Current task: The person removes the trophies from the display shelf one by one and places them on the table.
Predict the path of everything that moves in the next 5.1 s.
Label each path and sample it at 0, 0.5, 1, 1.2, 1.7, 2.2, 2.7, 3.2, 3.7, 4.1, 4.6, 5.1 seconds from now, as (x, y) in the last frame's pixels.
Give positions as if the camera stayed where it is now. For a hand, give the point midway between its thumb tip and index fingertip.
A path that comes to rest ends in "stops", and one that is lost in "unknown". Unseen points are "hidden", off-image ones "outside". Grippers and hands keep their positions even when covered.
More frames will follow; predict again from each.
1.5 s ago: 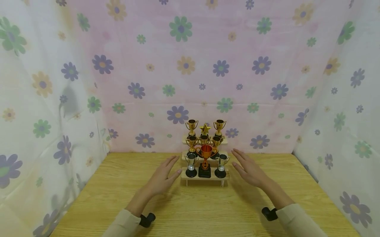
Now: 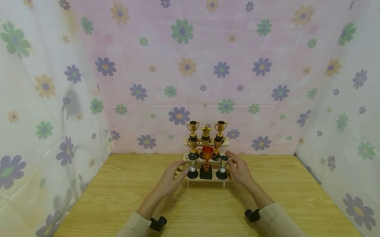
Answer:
small silver trophy: (192, 166) (192, 166) (193, 166) (193, 166) (192, 166) (192, 166) (189, 166) (182, 166) (176, 167) (172, 168) (169, 168) (168, 167)
left hand: (184, 166) (188, 168) (190, 170) (191, 170) (191, 171) (191, 172) (188, 170) (181, 172) (175, 172) (171, 173) (168, 173) (167, 172)

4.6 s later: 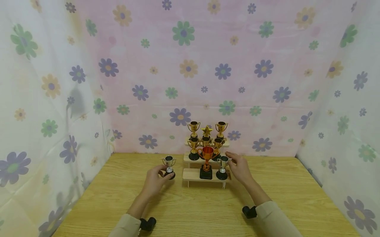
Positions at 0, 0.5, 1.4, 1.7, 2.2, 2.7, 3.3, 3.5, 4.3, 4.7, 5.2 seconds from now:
small silver trophy: (169, 167) (169, 167) (166, 167) (164, 167) (161, 167) stops
left hand: (169, 172) (168, 172) (165, 170) (163, 170) (160, 170) (158, 171) (158, 172) (156, 172) (160, 169) (169, 168) (179, 168)

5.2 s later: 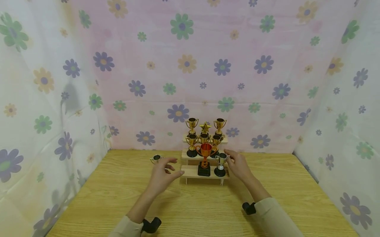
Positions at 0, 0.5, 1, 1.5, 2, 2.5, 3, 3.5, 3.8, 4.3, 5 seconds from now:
red-bronze trophy with square base: (205, 160) (205, 160) (205, 160) (205, 160) (205, 160) (205, 160) (205, 160) (205, 160) (203, 159) (198, 159) (183, 159)
left hand: (177, 165) (187, 165) (195, 163) (199, 162) (202, 161) (203, 162) (203, 163) (204, 163) (202, 163) (196, 161) (183, 164)

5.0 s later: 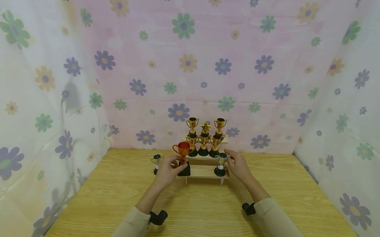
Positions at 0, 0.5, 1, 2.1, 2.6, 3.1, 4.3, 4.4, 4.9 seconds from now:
red-bronze trophy with square base: (183, 159) (179, 161) (174, 163) (152, 168) (146, 168) stops
left hand: (183, 163) (178, 165) (173, 166) (150, 171) (144, 171) (142, 171) (144, 172) (146, 173) (163, 174)

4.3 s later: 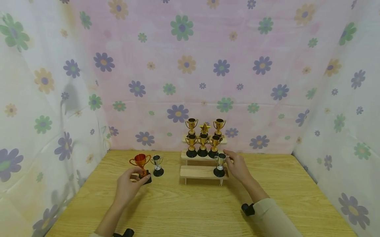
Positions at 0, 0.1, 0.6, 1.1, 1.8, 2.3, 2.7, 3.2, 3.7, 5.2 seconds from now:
left hand: (143, 173) (145, 174) (162, 175) (184, 174) (201, 171) (209, 168) (214, 168) stops

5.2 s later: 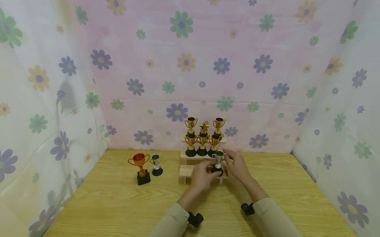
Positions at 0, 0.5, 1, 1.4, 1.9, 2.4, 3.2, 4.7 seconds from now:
small silver trophy: (218, 163) (214, 162) (208, 161) (200, 160) (187, 159) (180, 161) (173, 163) (170, 169)
left hand: (216, 167) (211, 167) (207, 166) (199, 165) (186, 166) (179, 167) (171, 169) (166, 173)

